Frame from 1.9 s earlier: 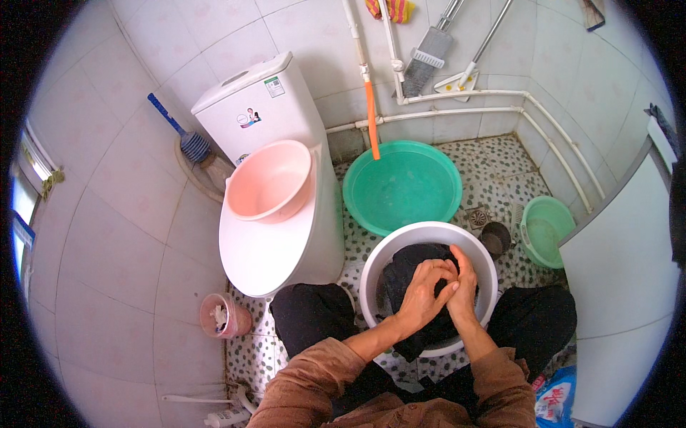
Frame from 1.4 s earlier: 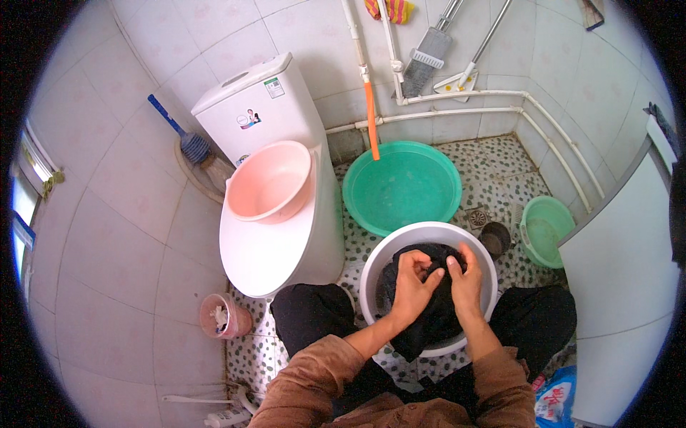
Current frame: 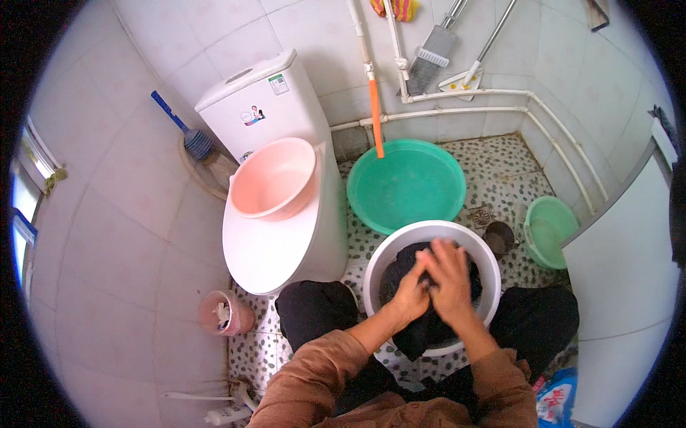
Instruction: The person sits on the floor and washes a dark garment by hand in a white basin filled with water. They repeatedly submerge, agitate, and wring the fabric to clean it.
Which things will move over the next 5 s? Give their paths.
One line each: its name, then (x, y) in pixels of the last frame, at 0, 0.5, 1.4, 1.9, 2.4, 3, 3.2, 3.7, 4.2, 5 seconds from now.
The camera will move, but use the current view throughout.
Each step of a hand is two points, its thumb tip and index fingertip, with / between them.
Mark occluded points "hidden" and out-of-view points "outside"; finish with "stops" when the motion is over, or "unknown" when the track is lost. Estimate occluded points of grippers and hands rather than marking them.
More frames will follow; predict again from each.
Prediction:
left hand: (422, 252)/(445, 250) (431, 262)/(433, 257) (427, 263)/(436, 254) (421, 262)/(434, 255) (421, 264)/(430, 258) (433, 262)/(442, 261) (422, 252)/(436, 245) (424, 254)/(440, 248) (418, 250)/(435, 241) (426, 258)/(439, 255)
right hand: (430, 277)/(427, 255) (439, 266)/(443, 238) (422, 286)/(420, 261) (422, 286)/(418, 265) (425, 280)/(422, 257) (457, 252)/(468, 227) (425, 296)/(426, 265) (422, 300)/(416, 274) (415, 302)/(409, 280) (459, 256)/(475, 230)

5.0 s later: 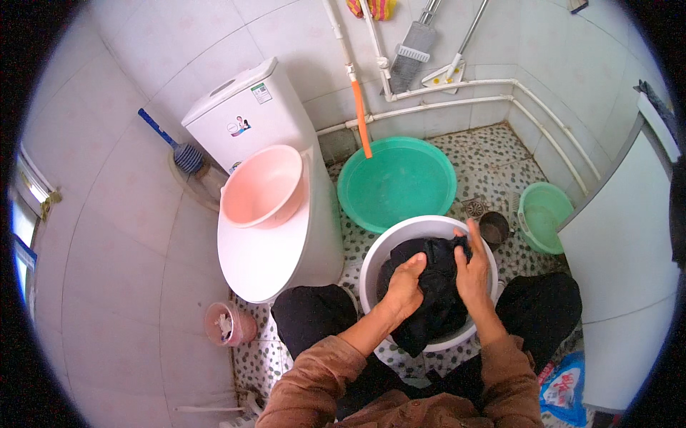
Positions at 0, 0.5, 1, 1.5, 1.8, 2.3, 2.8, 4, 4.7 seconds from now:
right hand: (453, 250)/(467, 223) (452, 256)/(464, 226) (445, 262)/(450, 239) (443, 262)/(452, 234) (438, 263)/(440, 239) (438, 264)/(436, 240) (449, 256)/(450, 232) (435, 279)/(439, 252) (437, 276)/(435, 252)

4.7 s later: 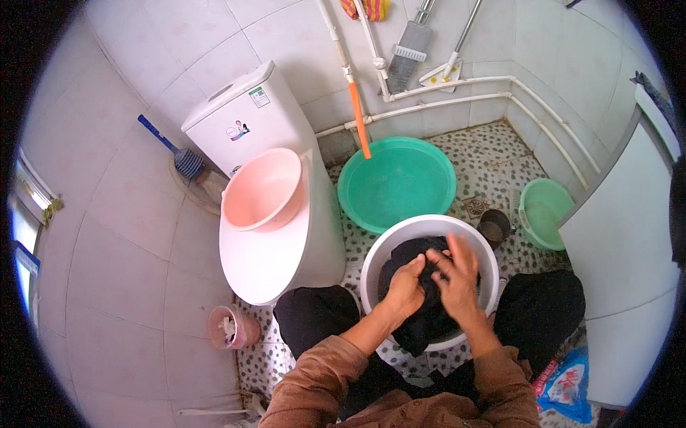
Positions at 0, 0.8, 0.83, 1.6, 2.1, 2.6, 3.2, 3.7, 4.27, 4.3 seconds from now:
right hand: (437, 275)/(435, 251) (420, 298)/(417, 273) (416, 303)/(413, 276) (452, 257)/(459, 233) (451, 259)/(457, 236) (453, 257)/(462, 231) (432, 281)/(440, 250) (429, 290)/(418, 263) (420, 297)/(408, 272) (424, 288)/(414, 263)

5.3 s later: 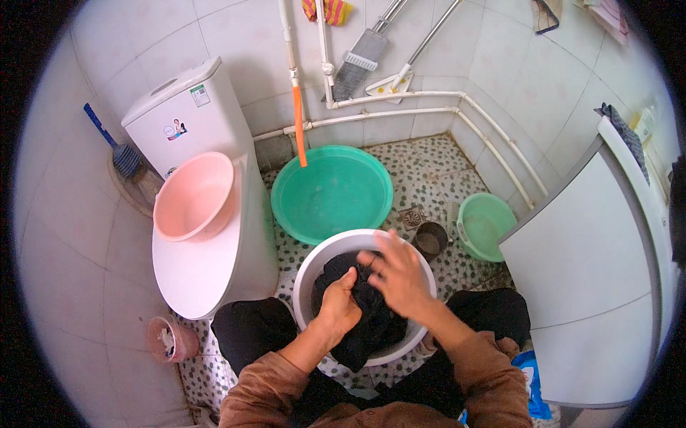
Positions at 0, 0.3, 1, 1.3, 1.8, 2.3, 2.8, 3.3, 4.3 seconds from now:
right hand: (373, 280)/(367, 256) (361, 311)/(350, 281) (380, 271)/(379, 246) (358, 317)/(343, 289) (359, 315)/(346, 287) (357, 317)/(344, 288) (359, 315)/(344, 286) (356, 317)/(344, 287) (364, 302)/(355, 278)

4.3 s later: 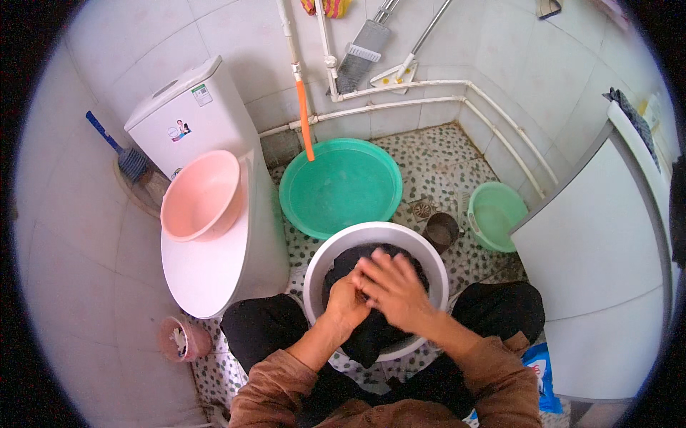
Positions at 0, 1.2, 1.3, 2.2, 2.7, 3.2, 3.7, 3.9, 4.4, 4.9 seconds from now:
dark garment: (371, 304) (373, 297) (374, 297) (376, 299) (375, 301) (378, 289) (376, 296) (377, 297) (376, 295) (377, 302)
left hand: (361, 263)/(377, 257) (379, 333)/(371, 283) (379, 334)/(371, 286) (358, 279)/(328, 269) (366, 261)/(346, 261) (370, 294)/(354, 260) (382, 304)/(363, 275) (382, 293)/(364, 267) (358, 274)/(338, 266) (355, 261)/(362, 269)
right hand: (375, 297)/(366, 272) (389, 319)/(388, 276) (388, 320)/(386, 278) (398, 267)/(412, 254) (384, 255)/(386, 253) (408, 256)/(413, 243) (389, 303)/(384, 279) (391, 297)/(385, 276) (399, 278)/(410, 263) (395, 260)/(401, 261)

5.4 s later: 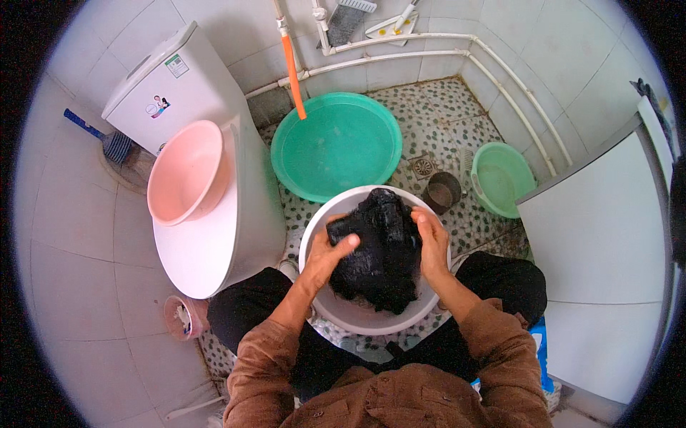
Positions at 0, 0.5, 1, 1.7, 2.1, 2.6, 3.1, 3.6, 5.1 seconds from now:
dark garment: (376, 251) (373, 265) (371, 262) (375, 262) (375, 252) (372, 262) (374, 270) (374, 268) (373, 264)
left hand: (361, 239)/(352, 221) (377, 289)/(360, 242) (370, 262)/(352, 227) (347, 220)/(351, 232) (349, 218)/(347, 212) (379, 269)/(374, 246) (370, 250)/(365, 234) (340, 230)/(341, 241) (365, 251)/(356, 232)
right hand: (416, 217)/(413, 210) (383, 263)/(386, 242) (377, 246)/(382, 227) (404, 215)/(405, 228) (403, 218)/(399, 205) (384, 266)/(389, 238) (374, 246)/(379, 229) (407, 225)/(409, 237) (382, 244)/(385, 224)

